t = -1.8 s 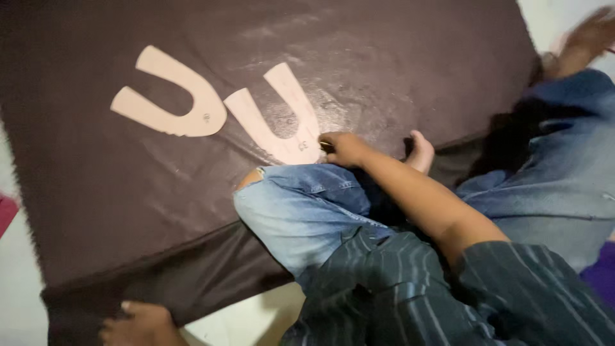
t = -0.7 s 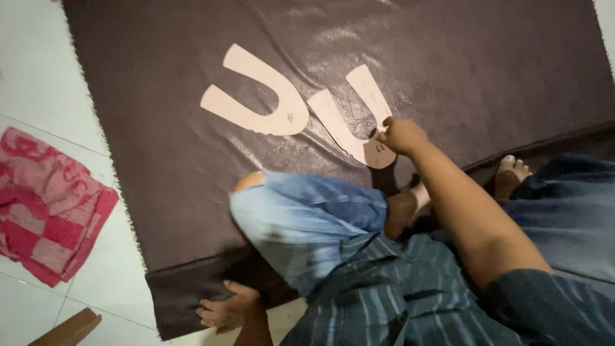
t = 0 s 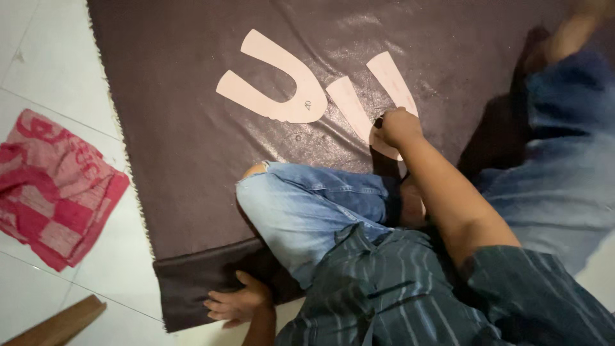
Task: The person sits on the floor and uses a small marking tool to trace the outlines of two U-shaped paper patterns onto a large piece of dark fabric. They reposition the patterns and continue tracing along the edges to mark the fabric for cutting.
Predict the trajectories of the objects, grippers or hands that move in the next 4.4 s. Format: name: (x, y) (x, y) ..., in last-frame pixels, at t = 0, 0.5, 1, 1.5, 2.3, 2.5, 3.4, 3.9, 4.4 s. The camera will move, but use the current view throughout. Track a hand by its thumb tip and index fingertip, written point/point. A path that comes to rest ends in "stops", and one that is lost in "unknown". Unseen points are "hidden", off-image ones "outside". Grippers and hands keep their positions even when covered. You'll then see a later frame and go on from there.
U-shaped paper pattern marked 39: (382, 141) (377, 147) (396, 141) (414, 133) (389, 114) (369, 128) (331, 145) stops
U-shaped paper pattern marked 40: (300, 100) (300, 100) (300, 100) (269, 104) (247, 115) stops
small gold marking tool: (379, 122) (401, 112) (425, 102) (448, 101) hidden hidden (366, 116) (376, 126) (373, 128)
left hand: (238, 269)/(211, 295) (207, 222)/(190, 222) (360, 109)/(350, 86) (281, 93)/(269, 71) (312, 157)/(308, 135) (322, 174)/(324, 153) (300, 134)/(294, 127) (308, 140)/(294, 125) (311, 141)/(293, 121)
right hand: (378, 133)/(390, 123) (383, 127)/(396, 112) (411, 115)/(417, 112) (433, 108)/(441, 110) (420, 101)/(423, 97) (400, 109)/(401, 104) (367, 125)/(363, 113) (376, 133)/(372, 121) (372, 139)/(367, 121)

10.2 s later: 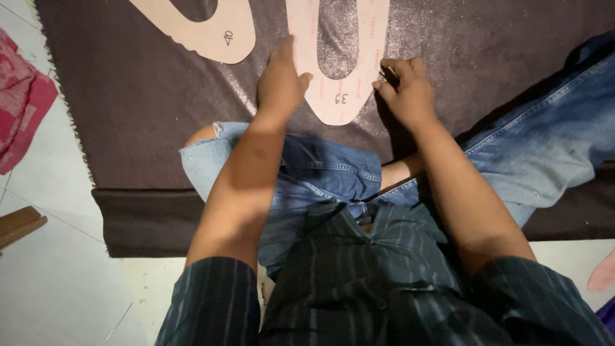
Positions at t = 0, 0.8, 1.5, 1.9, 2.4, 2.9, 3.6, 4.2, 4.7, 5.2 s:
small gold marking tool: (388, 71) (306, 83) (308, 80) (307, 77) (306, 73) (303, 60) (312, 86) (302, 51) (306, 37) (309, 33)
left hand: (308, 72)/(294, 39) (360, 100)/(348, 81) (366, 103)/(357, 81) (368, 106)/(362, 81) (368, 108)/(361, 82) (366, 109)/(359, 85) (366, 105)/(357, 83) (358, 99)/(336, 91) (344, 97)/(331, 94) (344, 90)/(335, 82)
right hand: (377, 85)/(387, 64) (313, 87)/(310, 82) (316, 95)/(315, 89) (309, 85)/(312, 79) (308, 78)/(310, 74) (311, 73)/(306, 65) (318, 95)/(317, 87) (305, 57)/(306, 53) (307, 41)/(310, 40) (315, 36)/(313, 32)

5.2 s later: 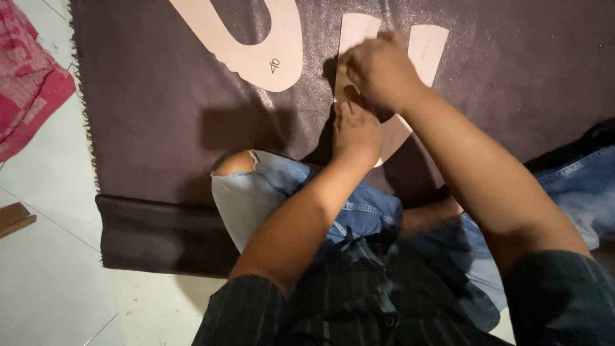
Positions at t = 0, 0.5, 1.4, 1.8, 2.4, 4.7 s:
small gold marking tool: (344, 62) (344, 47) (351, 15) (360, 17) (376, 18) hidden
left hand: (366, 120)/(358, 110) (365, 119)/(355, 91) (366, 104)/(358, 70) (364, 106)/(357, 67) (366, 107)/(357, 63) (357, 100)/(357, 65)
right hand: (350, 66)/(348, 61) (350, 49)/(351, 41) (353, 14)/(359, 12) (365, 19)/(366, 12) (377, 22)/(378, 19) unknown

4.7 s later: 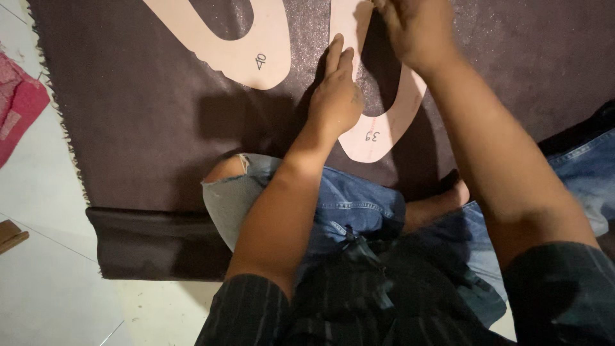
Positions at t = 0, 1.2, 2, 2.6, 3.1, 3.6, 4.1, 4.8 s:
small gold marking tool: hidden (363, 92) (393, 104) (386, 121) (395, 103) (408, 82) (412, 55) (415, 22)
left hand: (351, 86)/(348, 48) (341, 77)/(348, 45) (339, 78)/(345, 46) (339, 79)/(347, 48) (342, 80)/(348, 48) (345, 82)/(346, 48) (346, 84)/(346, 51) (380, 122)/(346, 50)

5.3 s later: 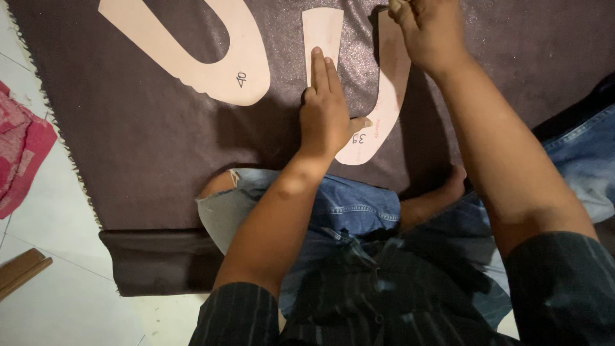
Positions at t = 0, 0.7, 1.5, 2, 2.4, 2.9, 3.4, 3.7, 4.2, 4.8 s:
small gold marking tool: (392, 6) (400, 4) (400, 3) (397, 3) (409, 4) (413, 6) (407, 40) (409, 40) (413, 17) (393, 100)
left hand: (367, 123)/(324, 59) (359, 112)/(339, 59) (327, 94)/(371, 43) (325, 93)/(368, 44) (334, 94)/(373, 42) (331, 93)/(373, 41) (335, 95)/(373, 42) (333, 96)/(372, 40) (334, 93)/(372, 58) (344, 112)/(374, 72)
right hand: (396, 5)/(394, 8) (404, 7)/(402, 9) (405, 5)/(406, 2) (400, 7)/(402, 3) (412, 3)/(413, 1) (422, 6)/(421, 4) (408, 41)/(413, 41) (414, 42)/(414, 40) (414, 24)/(415, 21) (395, 107)/(395, 101)

